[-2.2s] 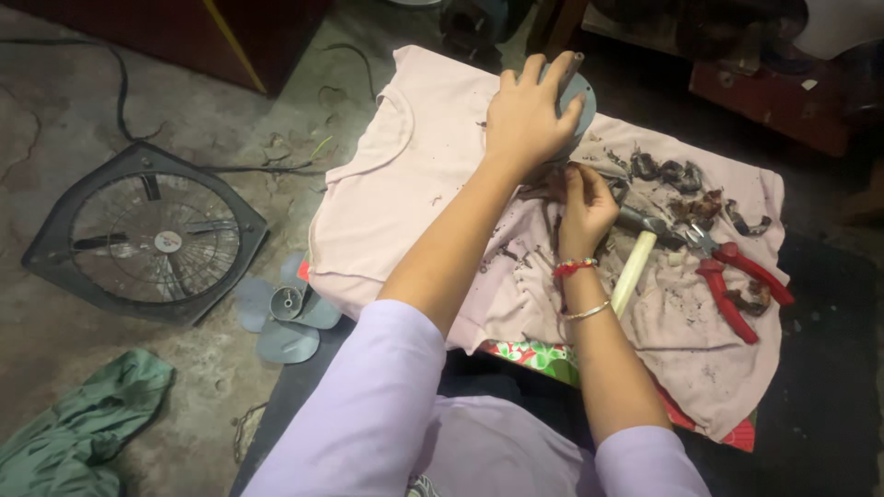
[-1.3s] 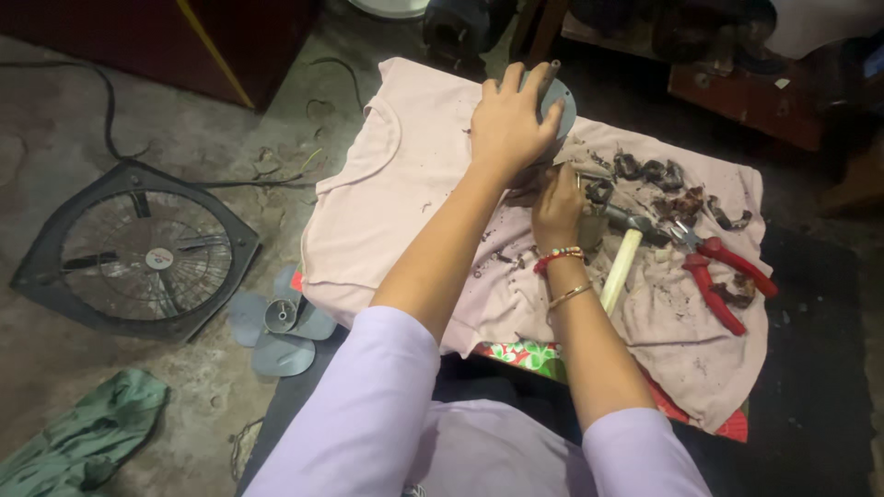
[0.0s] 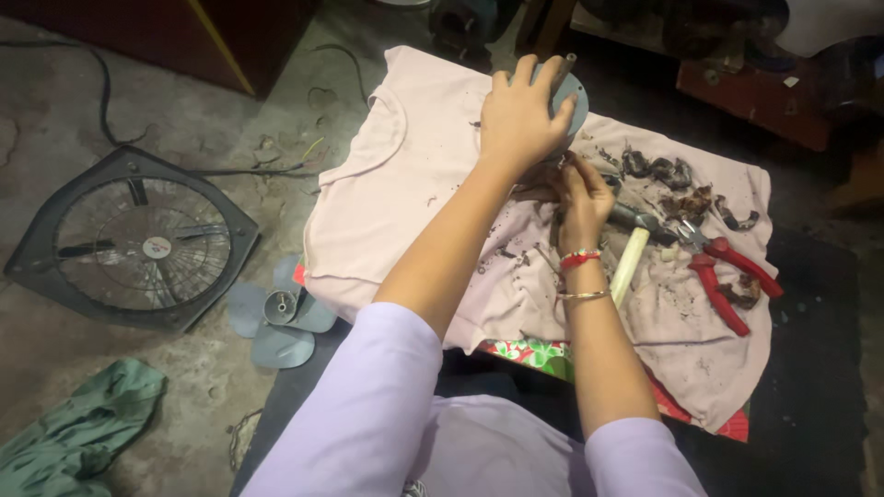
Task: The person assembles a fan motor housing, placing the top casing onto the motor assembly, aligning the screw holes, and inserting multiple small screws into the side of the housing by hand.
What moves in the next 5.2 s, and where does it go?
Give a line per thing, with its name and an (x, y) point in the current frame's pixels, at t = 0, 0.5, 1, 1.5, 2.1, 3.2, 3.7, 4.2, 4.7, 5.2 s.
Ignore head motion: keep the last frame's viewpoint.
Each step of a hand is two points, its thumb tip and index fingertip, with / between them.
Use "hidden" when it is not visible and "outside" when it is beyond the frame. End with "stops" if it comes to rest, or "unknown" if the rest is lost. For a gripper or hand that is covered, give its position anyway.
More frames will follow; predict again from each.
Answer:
right hand: (571, 170)/(571, 157) (562, 174)/(567, 166) (563, 172)/(569, 164) (561, 173)/(568, 166) (562, 180)/(571, 174) (564, 175)/(574, 174) (558, 179)/(565, 164) (563, 173)/(570, 163) (570, 165)/(556, 171) (560, 178)/(570, 167)

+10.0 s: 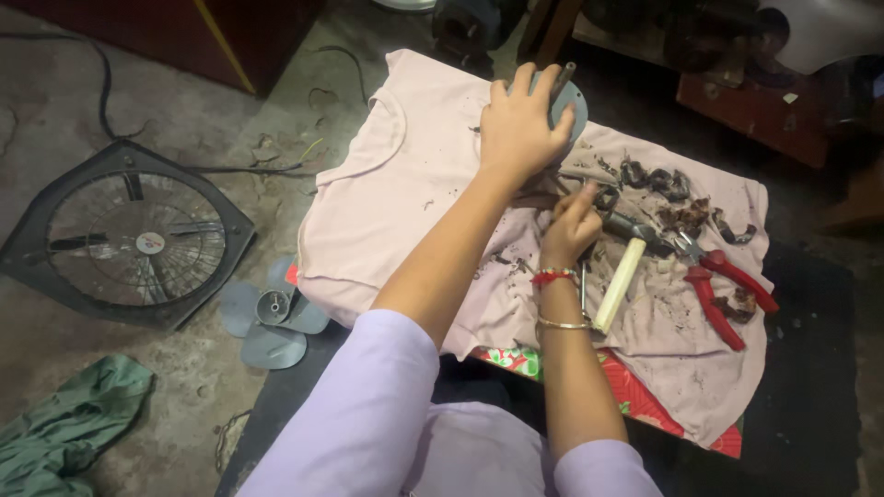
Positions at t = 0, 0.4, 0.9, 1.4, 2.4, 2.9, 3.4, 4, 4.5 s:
right hand: (583, 188)/(557, 207) (576, 186)/(554, 205) (589, 184)/(563, 190) (586, 186)/(560, 208) (568, 182)/(563, 185) (564, 181)/(562, 192) (564, 180)/(556, 189) (561, 182)/(561, 186) (575, 181)/(550, 199)

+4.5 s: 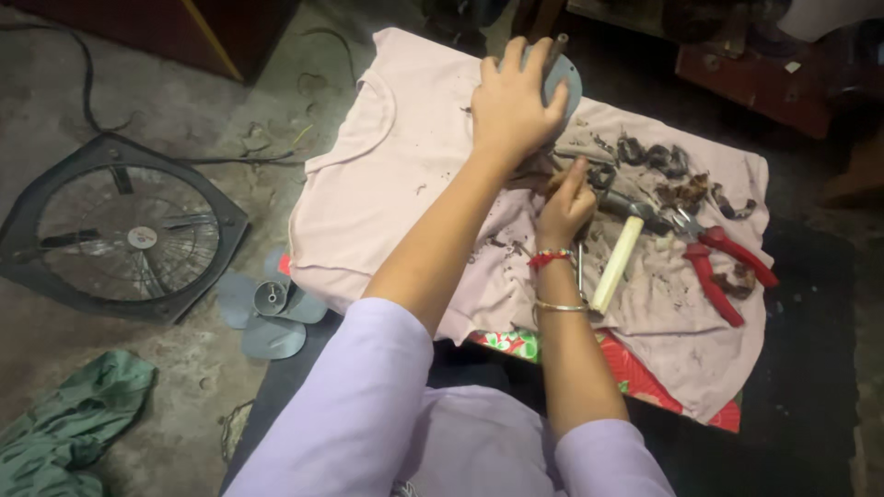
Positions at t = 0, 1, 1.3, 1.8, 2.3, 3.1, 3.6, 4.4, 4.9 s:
grey cylindrical fan motor with shaft: (540, 98) (535, 105) (552, 122) (561, 128) (558, 128) (542, 130) stops
left hand: (563, 88)/(548, 38) (519, 166)/(498, 69) (563, 178)/(499, 101) (537, 114)/(533, 42) (578, 146)/(576, 61) (598, 97)/outside (614, 55)/(610, 53) (624, 48)/(611, 53) (628, 32)/(603, 58)
right hand: (572, 161)/(548, 179) (600, 238)/(606, 223) (593, 235)/(603, 228) (619, 201)/(615, 194) (566, 178)/(567, 174) (566, 171)/(574, 160) (584, 181)/(590, 165) (571, 178)/(574, 166) (570, 179)/(573, 165)

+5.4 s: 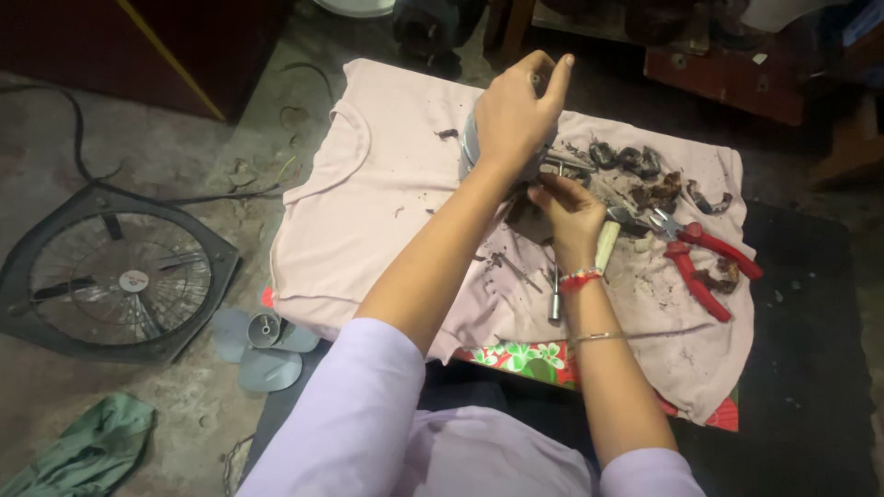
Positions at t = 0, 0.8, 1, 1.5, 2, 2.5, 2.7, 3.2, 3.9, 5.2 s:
left hand: (570, 59)/(554, 76) (552, 67)/(547, 73) (554, 68)/(548, 74) (558, 74)/(547, 56) (559, 74)/(548, 62) (559, 75)/(550, 70) stops
right hand: (536, 194)/(542, 179) (548, 188)/(546, 177) (549, 187)/(546, 177) (545, 192)/(544, 179) (551, 190)/(541, 183) (563, 178)/(533, 190) (540, 192)/(546, 175) stops

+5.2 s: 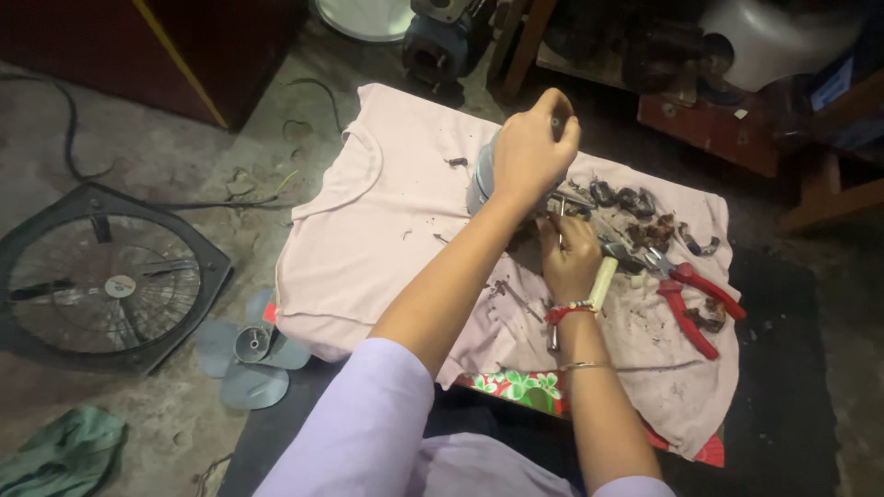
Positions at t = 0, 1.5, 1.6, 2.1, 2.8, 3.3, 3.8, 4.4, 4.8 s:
left hand: (575, 120)/(567, 114) (565, 96)/(557, 81) (568, 96)/(562, 89) (568, 101)/(567, 110) stops
right hand: (544, 222)/(548, 219) (559, 212)/(542, 216) (560, 211)/(546, 217) (548, 220)/(556, 224) (558, 211)/(546, 220) (554, 217)/(548, 211) (564, 211)/(548, 217) stops

